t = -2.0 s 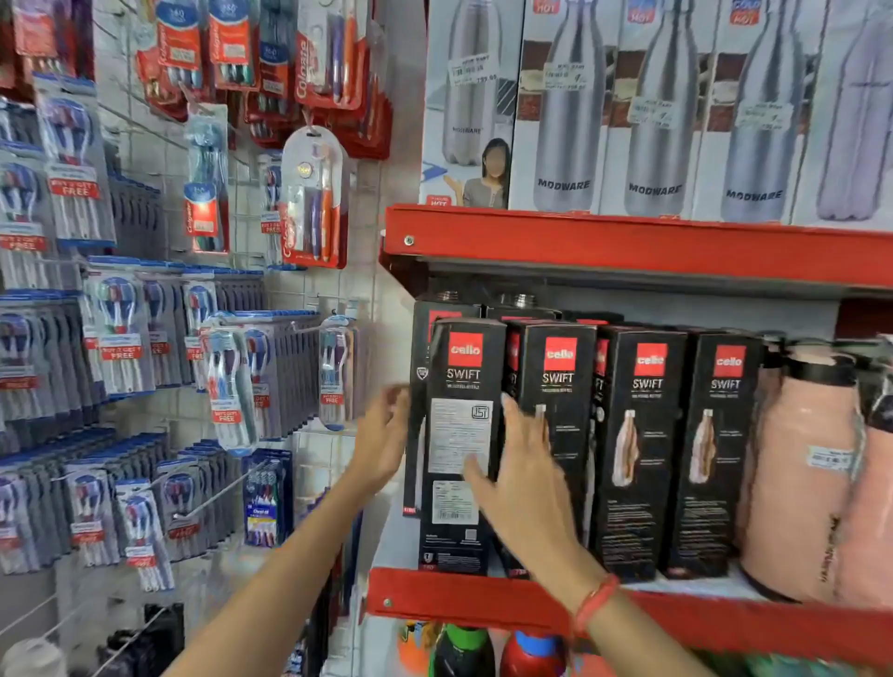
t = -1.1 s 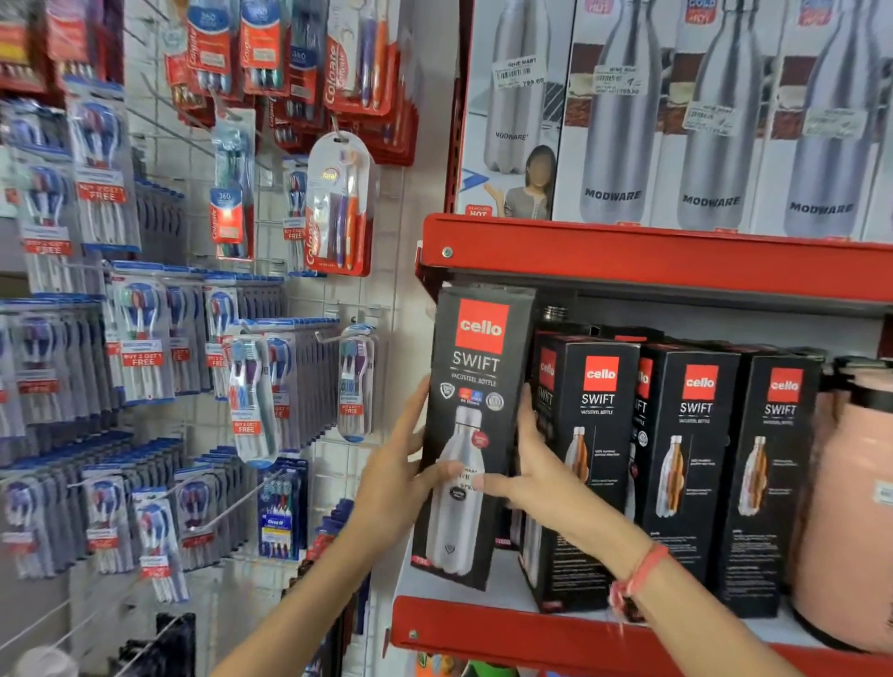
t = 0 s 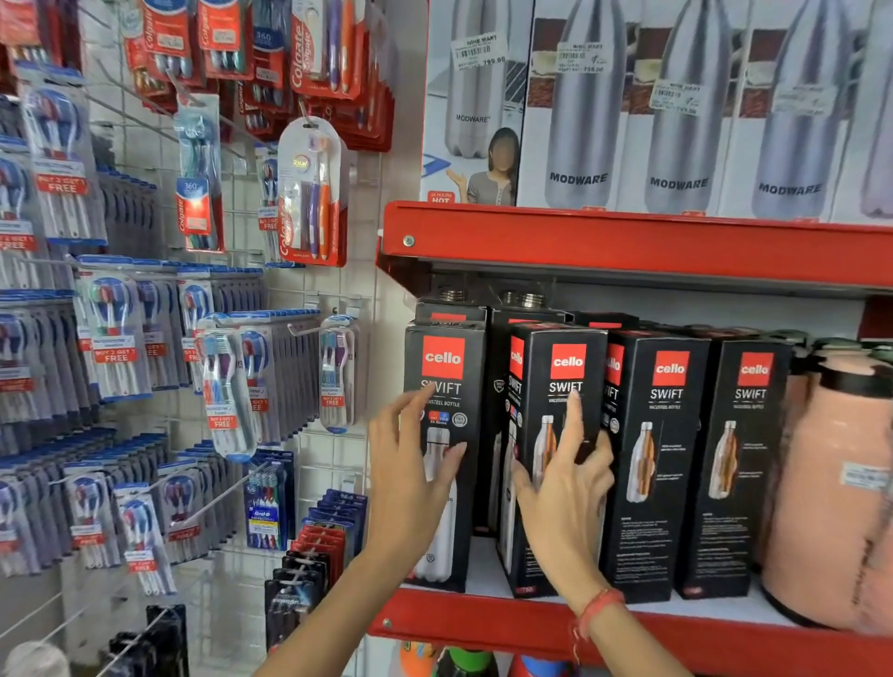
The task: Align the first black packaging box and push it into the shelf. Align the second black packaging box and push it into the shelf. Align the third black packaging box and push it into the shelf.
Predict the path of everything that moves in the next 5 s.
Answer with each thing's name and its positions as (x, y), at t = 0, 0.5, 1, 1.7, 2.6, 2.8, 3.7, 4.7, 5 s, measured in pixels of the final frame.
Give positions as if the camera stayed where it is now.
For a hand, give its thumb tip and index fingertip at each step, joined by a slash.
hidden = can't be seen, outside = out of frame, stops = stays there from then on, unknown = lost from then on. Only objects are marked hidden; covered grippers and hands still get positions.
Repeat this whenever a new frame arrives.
black Cello Swift bottle box: (555, 461) (566, 454) (547, 438) (537, 459) stops
black Cello Swift bottle box: (652, 466) (652, 466) (652, 466) (653, 464) (661, 466) (655, 452) (627, 462) stops
black Cello Swift bottle box: (734, 468) (734, 468) (734, 468) (734, 468) (734, 468) (734, 468) (728, 465) (773, 448) (740, 457)
left hand: (459, 441)/(432, 383) (548, 464)/(517, 380) (546, 449)/(503, 358) (528, 457)/(534, 378) (690, 484)/(612, 382) (656, 476)/(619, 380) (635, 467)/(662, 392) (787, 503)/(734, 380) (737, 494)/(715, 391)
right hand: (517, 465)/(578, 395) (564, 468)/(641, 357) (564, 433)/(583, 344) (626, 430)/(685, 377) (705, 464)/(738, 354) (689, 431)/(692, 345) (685, 432)/(777, 385) (813, 426)/(809, 340) unknown

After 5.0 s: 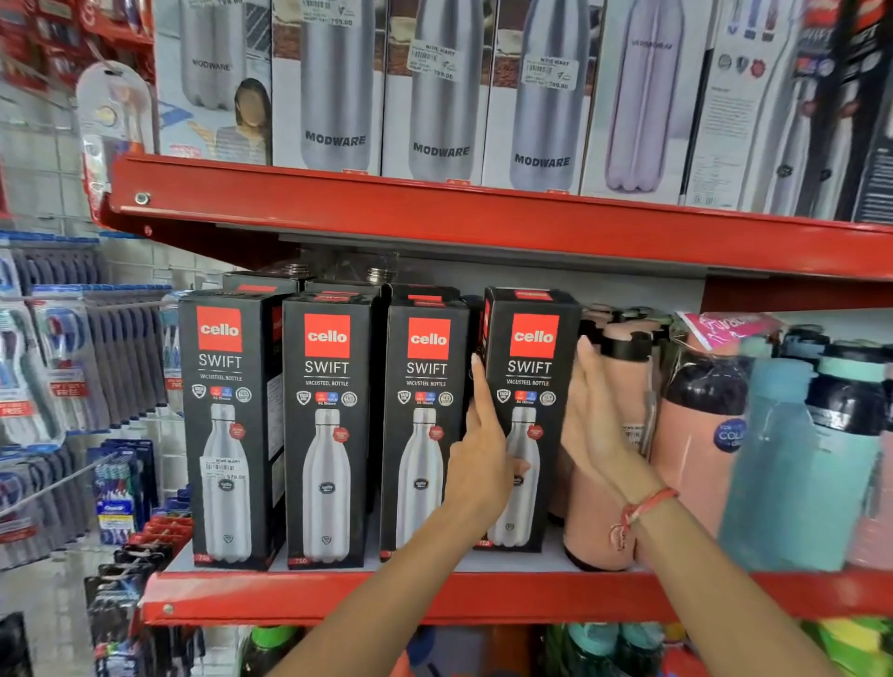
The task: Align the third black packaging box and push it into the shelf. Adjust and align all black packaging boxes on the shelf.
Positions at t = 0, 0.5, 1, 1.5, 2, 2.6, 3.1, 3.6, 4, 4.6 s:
black Cello Swift bottle box with price sticker: (227, 429) (227, 429) (227, 429) (217, 431) (211, 435) stops
black Cello Swift bottle box: (326, 433) (326, 433) (326, 433) (326, 433) (326, 433) (326, 432) (310, 437) stops

